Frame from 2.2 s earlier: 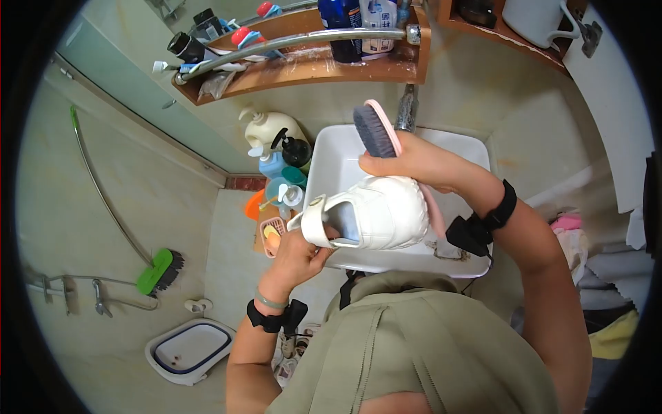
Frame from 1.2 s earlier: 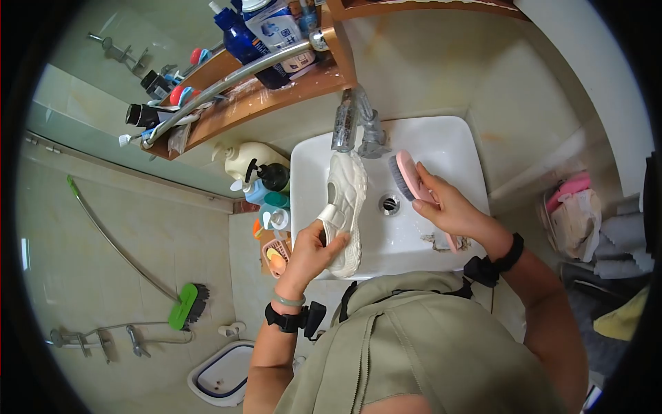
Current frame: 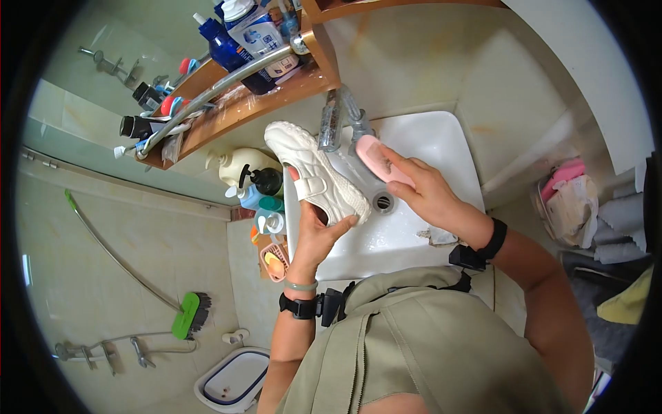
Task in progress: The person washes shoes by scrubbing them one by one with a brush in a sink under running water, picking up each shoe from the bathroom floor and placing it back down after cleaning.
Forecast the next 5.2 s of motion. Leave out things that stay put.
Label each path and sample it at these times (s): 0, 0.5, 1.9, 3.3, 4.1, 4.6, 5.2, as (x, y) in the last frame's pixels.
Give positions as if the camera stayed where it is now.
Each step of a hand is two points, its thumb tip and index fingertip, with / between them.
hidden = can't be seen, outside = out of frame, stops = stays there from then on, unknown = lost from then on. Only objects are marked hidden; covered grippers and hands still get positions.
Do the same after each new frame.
white strap shoe: (316, 174) (332, 171) (318, 168) (285, 178) (286, 179) (292, 183) (293, 177)
pink scrub brush: (378, 160) (356, 151) (399, 175) (363, 174) (369, 171) (368, 164) (349, 183)
left hand: (356, 214)/(324, 175) (368, 213)/(338, 172) (354, 201)/(328, 173) (349, 202)/(308, 175) (324, 190)/(317, 174) (303, 193)/(310, 182) (297, 184)/(324, 168)
right hand: (393, 182)/(385, 144) (364, 167)/(354, 132) (384, 208)/(390, 173) (358, 207)/(349, 199) (357, 195)/(354, 182) (357, 188)/(357, 181) (364, 203)/(352, 170)

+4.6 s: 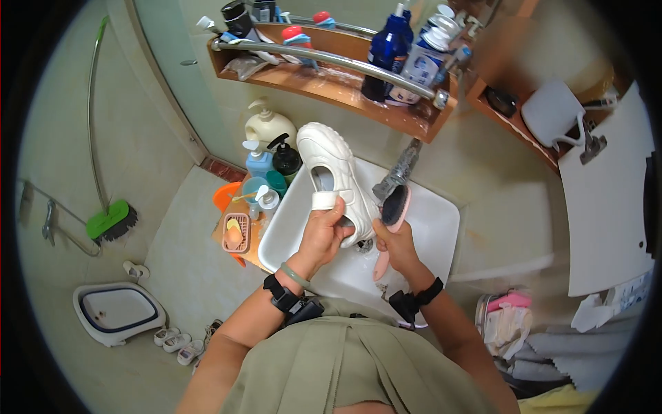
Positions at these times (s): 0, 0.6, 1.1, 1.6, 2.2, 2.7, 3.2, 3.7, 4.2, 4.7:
white strap shoe: (335, 181) (343, 178) (352, 176) (362, 175) (336, 195) (351, 239) (362, 242) (370, 240) (375, 237) (376, 237)
pink scrub brush: (394, 208) (377, 213) (382, 233) (414, 218) (412, 231) (421, 246) (410, 242) (418, 242) (420, 178) (414, 181)
left hand: (341, 196)/(348, 191) (346, 187)/(367, 188) (342, 183)/(360, 177) (354, 179)/(373, 175) (335, 195)/(330, 173) (319, 218)/(339, 216) (327, 215)/(349, 218) (352, 265)/(356, 226) (366, 255)/(362, 230) (372, 255)/(366, 226)
right hand: (374, 220)/(374, 215) (378, 235)/(385, 205) (391, 251)/(390, 224) (415, 238)/(423, 211) (412, 248)/(422, 221) (413, 247)/(411, 249) (399, 240)/(402, 248) (403, 240)/(407, 247) (404, 189)/(407, 187) (401, 192)/(403, 193)

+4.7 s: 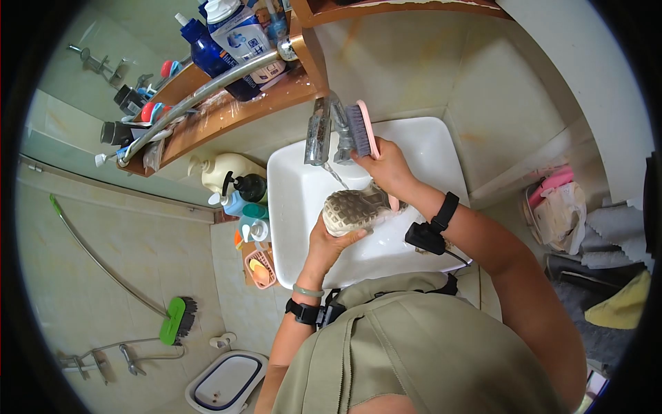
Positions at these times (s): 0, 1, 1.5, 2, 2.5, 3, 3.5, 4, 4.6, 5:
white strap shoe: (360, 209) (360, 211) (355, 211) (340, 211) (340, 211) (337, 213) (337, 213) (333, 211) (344, 209) (343, 211)
pink scrub brush: (361, 130) (364, 201) (386, 189) (342, 209) (378, 189) (377, 197) (363, 202) (365, 196) (384, 191) (383, 194)
left hand: (365, 231)/(346, 203) (361, 237)/(343, 212) (355, 233)/(342, 214) (338, 235)/(324, 218) (338, 226)/(321, 213) (334, 228)/(319, 222) (329, 225)/(318, 222) (340, 224)/(323, 212) (345, 223)/(327, 207) (342, 225)/(322, 211)
right hand: (353, 152)/(358, 149) (377, 213)/(365, 186) (395, 196)/(384, 174) (363, 231)/(344, 195) (391, 203)/(374, 171) (390, 221)/(375, 186) (391, 229)/(366, 194) (377, 211)/(361, 181) (392, 203)/(377, 173) (389, 204)/(381, 178)

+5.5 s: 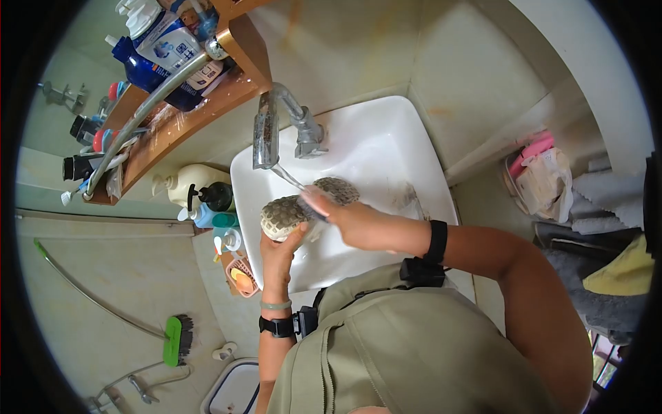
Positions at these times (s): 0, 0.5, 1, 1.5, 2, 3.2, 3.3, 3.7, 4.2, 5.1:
white strap shoe: (305, 209) (315, 204) (305, 209) (305, 217) (305, 221) (224, 313) (213, 324) (194, 357) (221, 359) (217, 373)
pink scrub brush: (317, 204) (350, 178) (306, 198) (328, 205) (349, 148) (332, 211) (322, 221) (317, 210) (246, 259) (202, 323)
left hand: (304, 223)/(288, 213) (311, 213)/(296, 199) (313, 219)/(294, 203) (307, 227)/(293, 216) (305, 228)/(287, 213) (195, 339)/(205, 330) (200, 351)/(208, 346) (215, 382)/(217, 378) (240, 382)/(241, 376) (216, 394)/(220, 384)
right hand: (343, 222)/(311, 188) (367, 190)/(354, 173) (338, 213)/(301, 185) (358, 228)/(328, 191) (349, 178)/(358, 136) (332, 235)/(339, 221) (325, 244)/(333, 231) (319, 234)/(326, 209) (267, 276)/(267, 261) (208, 325)/(200, 319)

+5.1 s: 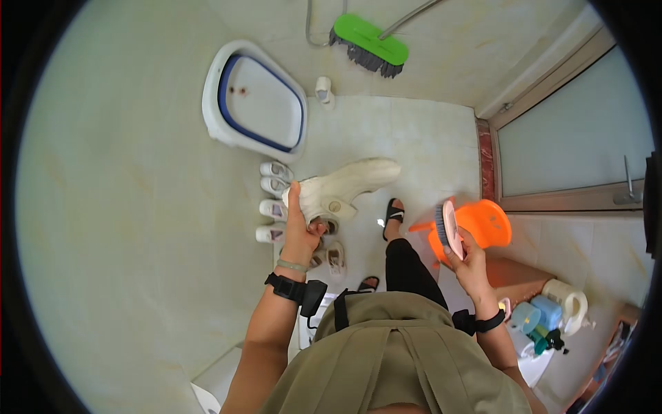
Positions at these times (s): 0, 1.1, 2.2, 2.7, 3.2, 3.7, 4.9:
white strap shoe: (339, 191) (343, 95) stops
pink scrub brush: (449, 228) (409, 182) (414, 167) (419, 137) (375, 146) (369, 160) (422, 179)
white sneaker with yellowish sole: (273, 209) (273, 209) (273, 209) (273, 209) (273, 209) (273, 209) (335, 150)
left hand: (296, 180)/(315, 191) (360, 82)/(348, 86) (347, 85)/(336, 93) (300, 159)/(293, 165) (291, 218)/(287, 224) (272, 198)/(277, 206) (299, 130)/(316, 133)
right hand: (446, 247)/(455, 226) (401, 181)/(413, 186) (403, 163)/(413, 171) (412, 141)/(422, 140) (373, 150)/(381, 145) (366, 165)/(372, 158) (407, 195)/(428, 184)

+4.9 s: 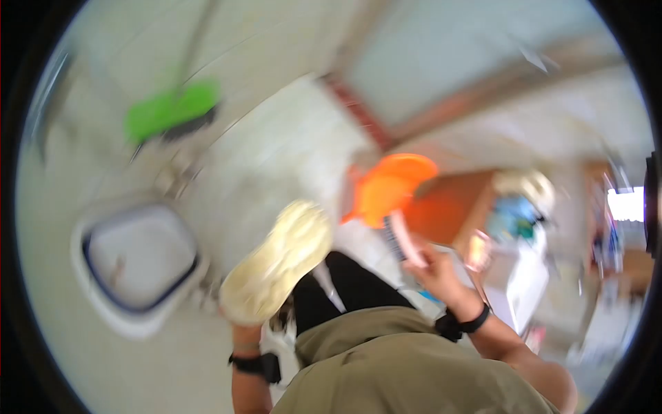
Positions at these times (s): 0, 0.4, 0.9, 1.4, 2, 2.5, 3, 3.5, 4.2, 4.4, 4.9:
pink scrub brush: (400, 237) (546, 319) (568, 297) (569, 277) (569, 278) (568, 279) (567, 279) (552, 292) (550, 290) (534, 285) (540, 289)
white sneaker with yellowish sole: (275, 263) (429, 245) (503, 277) (518, 275) (517, 271) (518, 273) (521, 275) (518, 266) (512, 263) stops
left hand: (243, 297)/(248, 272) (454, 249)/(461, 243) (540, 279)/(538, 282) (553, 265)/(547, 273) (552, 265)/(545, 270) (552, 274)/(544, 276) (554, 277)/(547, 280) (550, 271)/(543, 274) (544, 270)/(536, 271) stops
right hand: (405, 263)/(409, 237) (536, 319)/(531, 323) (565, 294)/(562, 292) (564, 274)/(560, 278) (564, 278)/(560, 282) (563, 280)/(558, 284) (563, 281)/(559, 283) (550, 300)/(551, 293) (545, 298)/(554, 286) (530, 292)/(536, 281) (536, 296)/(543, 283)

